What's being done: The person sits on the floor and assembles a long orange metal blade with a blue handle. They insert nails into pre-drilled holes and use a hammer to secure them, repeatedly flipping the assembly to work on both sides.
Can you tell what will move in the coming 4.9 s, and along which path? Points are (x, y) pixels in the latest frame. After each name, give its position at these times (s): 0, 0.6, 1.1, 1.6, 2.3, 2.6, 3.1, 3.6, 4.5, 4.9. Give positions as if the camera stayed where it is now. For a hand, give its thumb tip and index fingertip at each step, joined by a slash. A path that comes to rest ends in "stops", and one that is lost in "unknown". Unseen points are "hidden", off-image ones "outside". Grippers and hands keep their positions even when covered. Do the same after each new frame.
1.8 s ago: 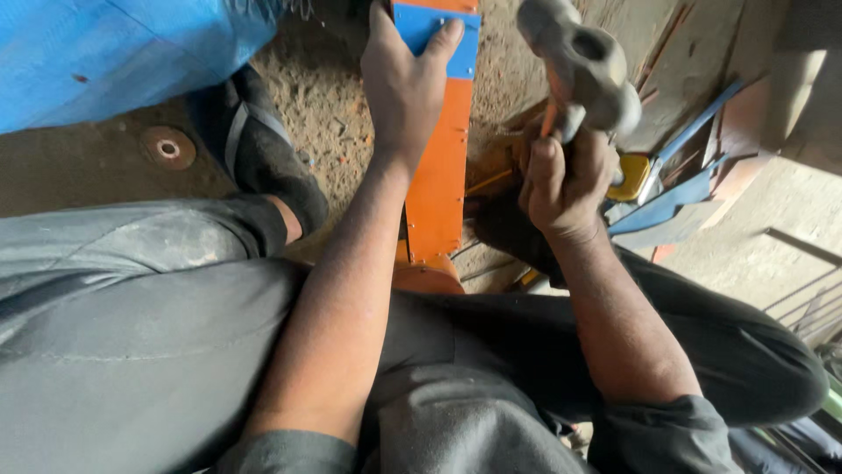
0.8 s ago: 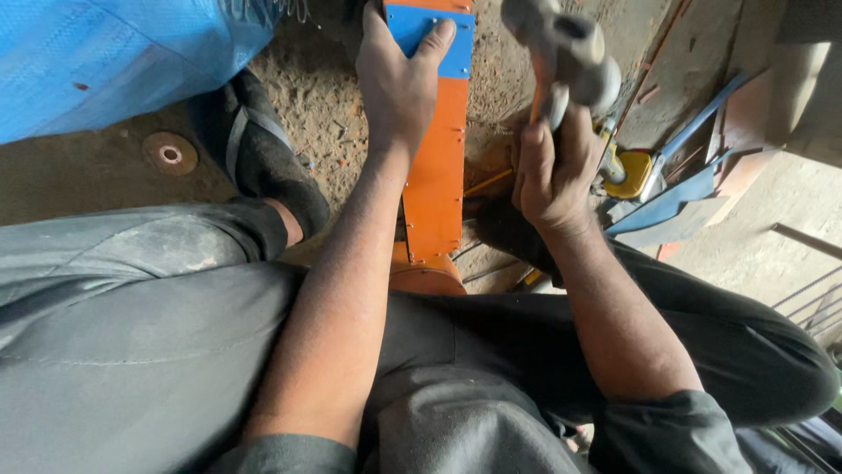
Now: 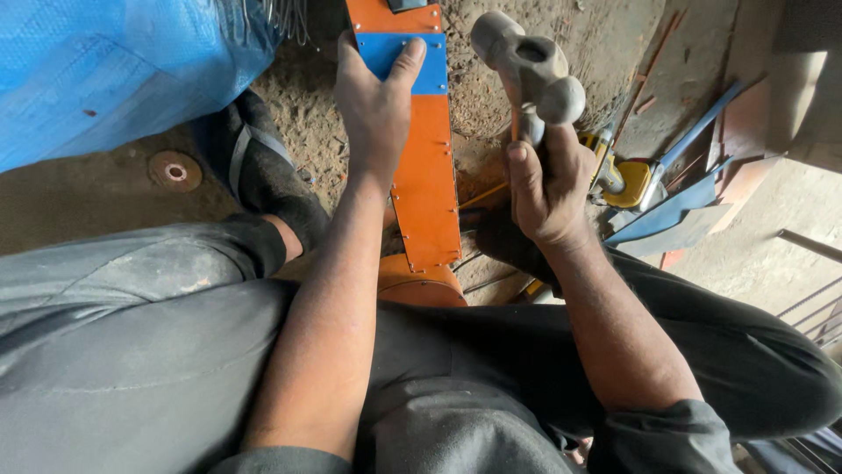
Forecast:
orange sheath with blue plate: (421, 132) (423, 137) (424, 145) (444, 131) (521, 2) outside outside outside (352, 64) (318, 27)
machete with blue handle: (408, 5) (414, 10) (411, 12) (520, 7) (596, 184) (567, 184) (581, 193) (602, 233) (381, 246) (319, 187)
ball-peen hammer: (531, 116) (491, 97) (547, 77) (609, 8) stops
left hand: (412, 43)/(388, 22) (421, 46)/(393, 28) (421, 54)/(387, 37) (488, 77)/(457, 44) (509, 34)/(465, 17) (534, 133)/(548, 131) (537, 139)/(539, 140) (571, 88)/(546, 25) outside outside
right hand: (523, 144)/(525, 118) (484, 123)/(491, 123) (540, 98)/(551, 106) (600, 78)/outside (575, 201)/(620, 169) (536, 205)/(581, 178) (549, 207)/(604, 179) (572, 243)/(644, 213) (472, 228)/(472, 216) (391, 158)/(390, 157)

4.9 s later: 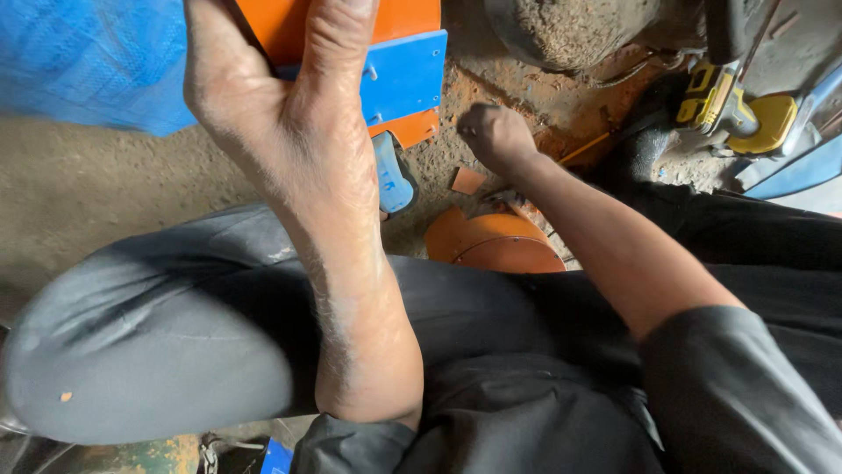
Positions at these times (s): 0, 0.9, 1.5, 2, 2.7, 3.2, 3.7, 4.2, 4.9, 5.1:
orange sheath with blue plate: (384, 26) outside outside outside outside (483, 1) (487, 4) (491, 4) stops
machete with blue handle: (389, 171) (390, 126) (506, 172) (515, 157) (511, 148) (515, 158) (518, 167) (517, 170) (512, 177) (514, 177)
small metal nail: hidden hidden (598, 88) (572, 31) (539, 33) (533, 39) (537, 37) (539, 35) (536, 28) hidden
left hand: (348, 8)/outside outside (520, 5)/outside (516, 0)/outside (510, 2)/outside (506, 1)/outside (510, 1)/(473, 1) outside stops
right hand: (463, 133)/(462, 132) (438, 91)/(431, 90) (612, 66)/(617, 56) (589, 32)/(585, 22) (548, 31)/(551, 23) (541, 32)/(546, 26) (543, 29)/(550, 27) (551, 34)/(552, 28) (549, 35)/(548, 28) (556, 27)/(557, 32)

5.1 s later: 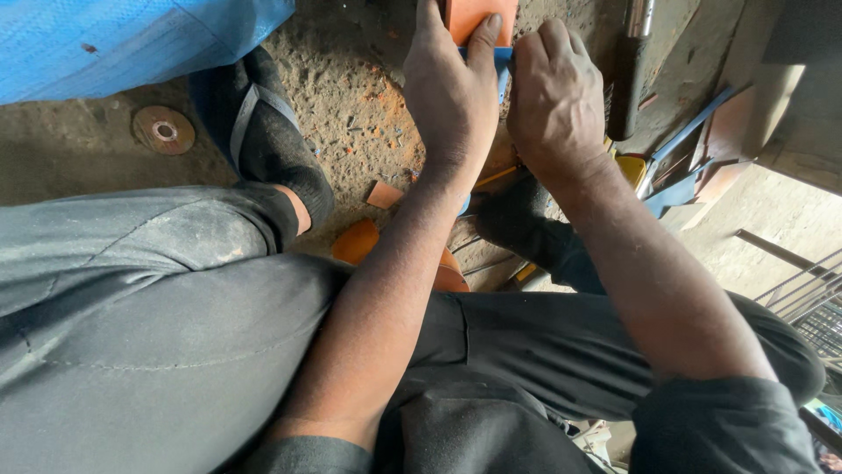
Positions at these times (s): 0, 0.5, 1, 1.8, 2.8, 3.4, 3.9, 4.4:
orange sheath with blue plate: (474, 18) (473, 16) outside outside outside outside stops
machete with blue handle: (466, 204) (464, 185) (462, 167) (463, 167) (462, 162) (463, 168) (460, 167) (464, 162)
ball-peen hammer: (635, 42) (635, 42) (640, 25) (553, 122) (561, 149) (553, 125) (532, 118) (567, 128)
left hand: (493, 15)/outside (493, 16)/outside outside outside outside outside stops
right hand: (525, 58)/(526, 63) (506, 71)/(517, 51) (625, 53)/(670, 20) (570, 160)/(541, 171) (555, 190)/(555, 155) (555, 158)/(546, 158) (534, 157)/(544, 157) (560, 166)/(558, 160)

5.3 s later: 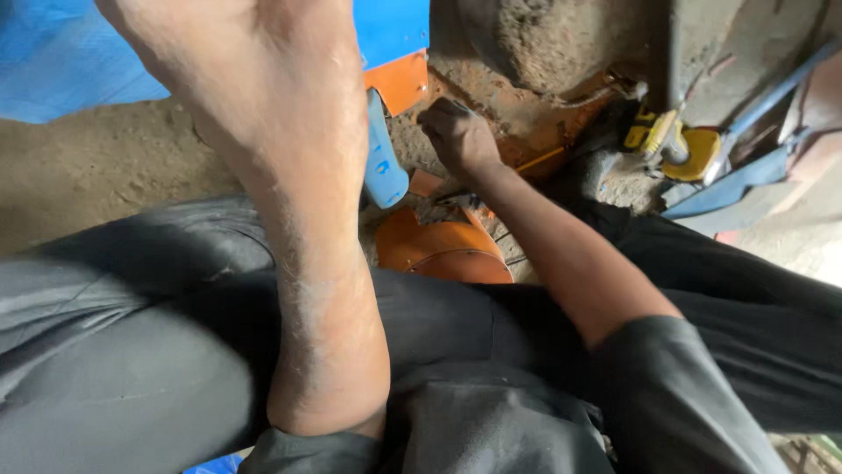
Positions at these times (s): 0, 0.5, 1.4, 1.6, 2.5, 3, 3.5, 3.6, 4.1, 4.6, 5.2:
orange sheath with blue plate: (391, 33) outside outside outside outside outside outside outside outside outside outside
machete with blue handle: (382, 151) (369, 157) (500, 158) (512, 143) (507, 131) (504, 132) (504, 131) (507, 131) (491, 132) (496, 117) (496, 124)
ball-peen hammer: (662, 46) (662, 46) (662, 46) (662, 46) (662, 46) (662, 46) (662, 46) (662, 46) (662, 46) (626, 108) (614, 128)
small metal nail: hidden hidden hidden (602, 83) (539, 28) (527, 25) hidden hidden hidden hidden hidden
left hand: outside/(259, 12) outside outside outside outside outside outside outside outside outside outside
right hand: (423, 127)/(419, 118) (403, 119)/(400, 116) (581, 128)/(582, 114) (607, 88)/(613, 76) (550, 28)/(554, 18) (541, 24)/(547, 19) (526, 8)/(538, 13) (522, 11)/(537, 17) (633, 26)/outside (612, 151)/(606, 154) (596, 173)/(602, 129)

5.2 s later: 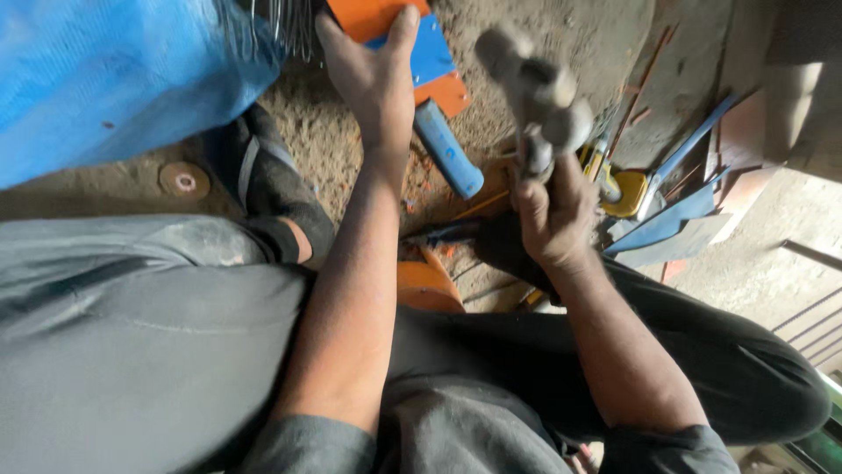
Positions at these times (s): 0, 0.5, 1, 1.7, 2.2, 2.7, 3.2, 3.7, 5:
orange sheath with blue plate: (375, 18) (375, 12) (379, 16) (394, 4) (537, 62) (666, 30) outside outside outside
machete with blue handle: (449, 149) (448, 146) (448, 144) (452, 179) (484, 296) (527, 354) (482, 303) (517, 266) (520, 299)
ball-peen hammer: (537, 142) (506, 110) (507, 126) (558, 66) (591, 67) stops
left hand: (406, 11)/outside (408, 11)/outside (408, 10)/outside (394, 18)/(379, 0) (516, 79)/(601, 104) (636, 92)/(694, 148) (741, 194)/(828, 209) outside unknown
right hand: (524, 173)/(527, 143) (503, 143)/(503, 156) (498, 154)/(502, 153) (565, 95)/(595, 77) (554, 238)/(563, 208) (509, 318)/(513, 266) (461, 354)/(483, 290) (497, 318)/(523, 268) (541, 391)/(558, 361)

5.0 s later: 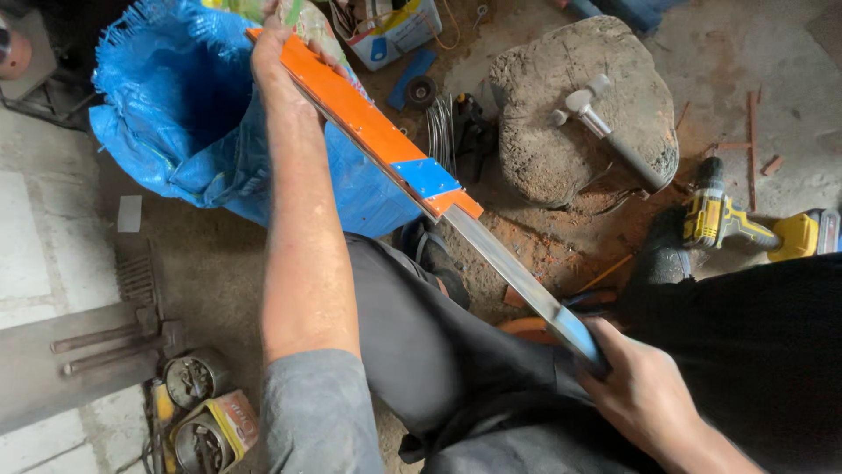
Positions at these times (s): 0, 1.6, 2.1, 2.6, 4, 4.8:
orange sheath with blue plate: (362, 125) hidden (323, 102) (312, 121) (313, 142) (303, 140)
machete with blue handle: (520, 280) (582, 311) (571, 309) (587, 320) (565, 312) (547, 319)
right hand: (575, 367)/(584, 336) (671, 426)/(668, 390) (669, 430)/(661, 403) (694, 415)/(671, 398) (651, 409)/(654, 374) (641, 407)/(644, 374)

